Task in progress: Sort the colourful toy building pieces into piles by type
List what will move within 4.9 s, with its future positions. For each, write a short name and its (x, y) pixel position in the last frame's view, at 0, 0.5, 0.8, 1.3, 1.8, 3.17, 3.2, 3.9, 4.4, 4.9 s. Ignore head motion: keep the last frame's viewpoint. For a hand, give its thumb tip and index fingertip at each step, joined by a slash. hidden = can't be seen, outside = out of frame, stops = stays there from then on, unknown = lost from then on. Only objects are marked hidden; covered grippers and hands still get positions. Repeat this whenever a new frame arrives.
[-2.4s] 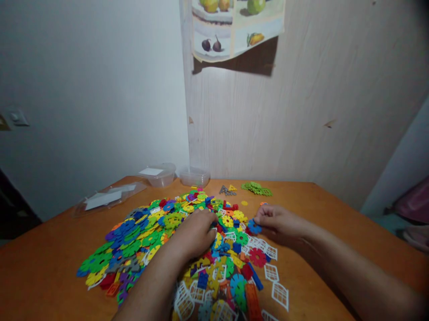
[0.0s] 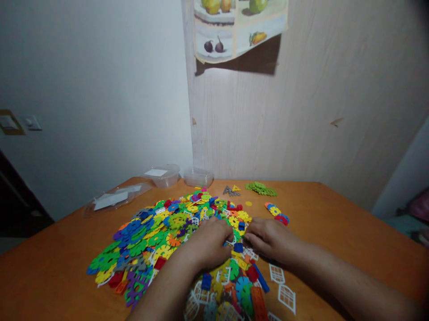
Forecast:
green snowflake disc: (247, 239) (276, 211) (278, 215) (278, 215) (278, 215) (278, 215) (278, 215) (278, 215) hidden hidden
left hand: (228, 247)/(230, 247) (216, 242)/(217, 245) (209, 236)/(210, 237) (206, 233)/(209, 232) (210, 234)/(212, 233) (210, 233)/(214, 233) (210, 233)/(214, 233) (225, 235)/(227, 235) stops
right hand: (247, 237)/(251, 242) (275, 205)/(276, 210) (250, 228)/(241, 218) (246, 239)/(234, 226) (234, 234)/(233, 235) (276, 202)/(274, 201) (275, 202)/(274, 201) (240, 237)/(244, 233) (267, 203)/(270, 207) (242, 230)/(248, 233)

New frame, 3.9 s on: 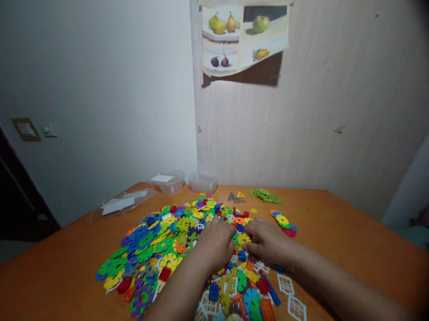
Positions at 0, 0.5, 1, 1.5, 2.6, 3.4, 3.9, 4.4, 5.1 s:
yellow snowflake disc: (244, 239) (244, 239) (248, 237) (273, 220) hidden hidden (272, 222) stops
small blue brick: (260, 243) (260, 243) (260, 243) (260, 243) (260, 243) (258, 239) (285, 199) (276, 209) (294, 231)
small red brick: (264, 238) (264, 238) (264, 238) (264, 238) (264, 238) (262, 235) hidden hidden (297, 235)
left hand: (231, 243)/(233, 242) (233, 244)/(233, 241) (231, 242)/(235, 242) (230, 228)/(230, 234) (215, 217)/(218, 217) (231, 239)/(235, 242) (231, 239)/(233, 244) (239, 247)/(237, 246) (246, 242)/(246, 243)
right hand: (247, 245)/(251, 241) (273, 210)/(276, 215) (249, 238)/(254, 241) (277, 206)/(278, 210) (271, 225)/(271, 226) (265, 246)/(262, 242) (285, 201)/(291, 205) (275, 212)/(283, 216) (291, 235)/(302, 242)

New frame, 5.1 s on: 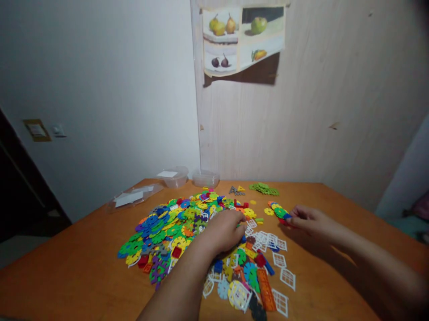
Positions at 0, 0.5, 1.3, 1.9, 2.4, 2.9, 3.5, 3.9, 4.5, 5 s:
small blue brick: (288, 217) (278, 217) hidden hidden (299, 239) hidden hidden hidden hidden hidden
small red brick: (290, 221) hidden hidden (312, 244) (309, 246) hidden hidden hidden (311, 246) (311, 246)
heap of colourful building pieces: (200, 243) (199, 248) (199, 237) (200, 238) (202, 244) (201, 240) (200, 237) (197, 238) (194, 235) (194, 235)
left hand: (245, 227)/(245, 228) (265, 237)/(262, 236) (272, 263)/(264, 250) (238, 215)/(240, 209) (185, 188)/(195, 187) (188, 287)/(174, 240) (201, 267)/(192, 225) (183, 195)/(177, 180) (192, 182)/(196, 185) (204, 185)/(204, 198)
right hand: (285, 220)/(295, 227) (278, 219)/(280, 223) unknown

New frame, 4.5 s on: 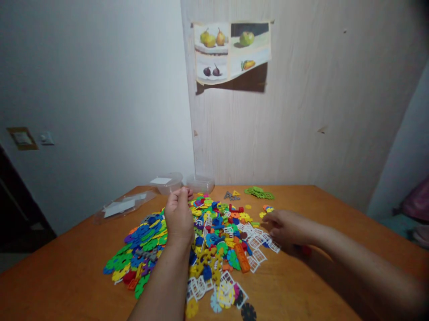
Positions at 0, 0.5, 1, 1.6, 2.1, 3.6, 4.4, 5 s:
thin yellow brick: hidden (246, 214) (272, 200) (300, 234) hidden (303, 240) stops
green snowflake disc: hidden hidden (233, 259) (233, 259) (233, 259) hidden (272, 215) (274, 216)
left hand: (185, 188)/(189, 191) (197, 191)/(198, 204) stops
right hand: (275, 234)/(265, 226) (250, 223)/(248, 221) (272, 201)/(273, 205) (297, 238)/(302, 238) (258, 243)/(255, 240) (240, 249)/(236, 240) (274, 224)/(279, 226) (272, 230)/(271, 234)

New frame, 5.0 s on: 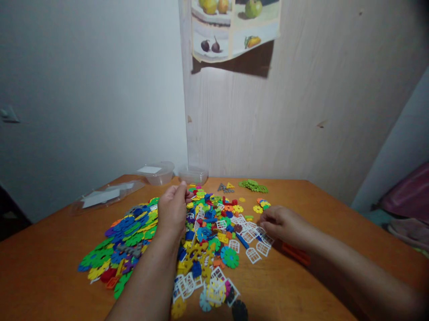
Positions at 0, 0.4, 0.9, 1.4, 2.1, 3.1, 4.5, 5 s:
small red brick: hidden hidden (233, 229) (279, 213) hidden hidden (283, 237) (283, 237)
small blue brick: hidden (230, 226) (231, 223) (274, 214) hidden hidden (282, 228) (282, 228)
small brown disc: hidden hidden hidden hidden hidden hidden (279, 209) (259, 199)
left hand: (187, 182)/(189, 193) (187, 182)/(190, 194) (188, 182)/(190, 193) (199, 186)/(199, 196) (226, 230)/(227, 227) (226, 231)/(224, 231) (222, 227)/(221, 228) (220, 227)/(219, 229)
right hand: (265, 224)/(264, 228) (232, 233)/(232, 230) (235, 237)/(233, 232) (276, 218)/(278, 217) (270, 229)/(264, 227) (250, 224)/(253, 228) (277, 205)/(283, 212) (258, 195)/(263, 201)

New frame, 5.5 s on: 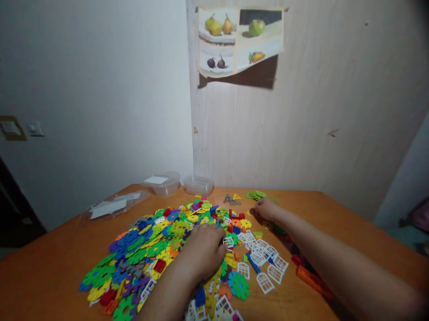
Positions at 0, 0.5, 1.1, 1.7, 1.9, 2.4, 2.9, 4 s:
white window frame piece: hidden hidden hidden hidden (266, 250) (266, 249) (253, 242) (235, 228)
left hand: (226, 245)/(226, 247) (226, 245)/(225, 248) (225, 245)/(226, 246) (224, 245)/(225, 247) (225, 245)/(226, 248) (230, 248)/(229, 252) (252, 245)/(252, 246) (234, 225)/(233, 231)
right hand: (252, 211)/(257, 215) (251, 215)/(251, 215) (252, 213)/(253, 215) (245, 226)/(249, 227) (257, 232)/(259, 231) (275, 254)/(273, 248) unknown

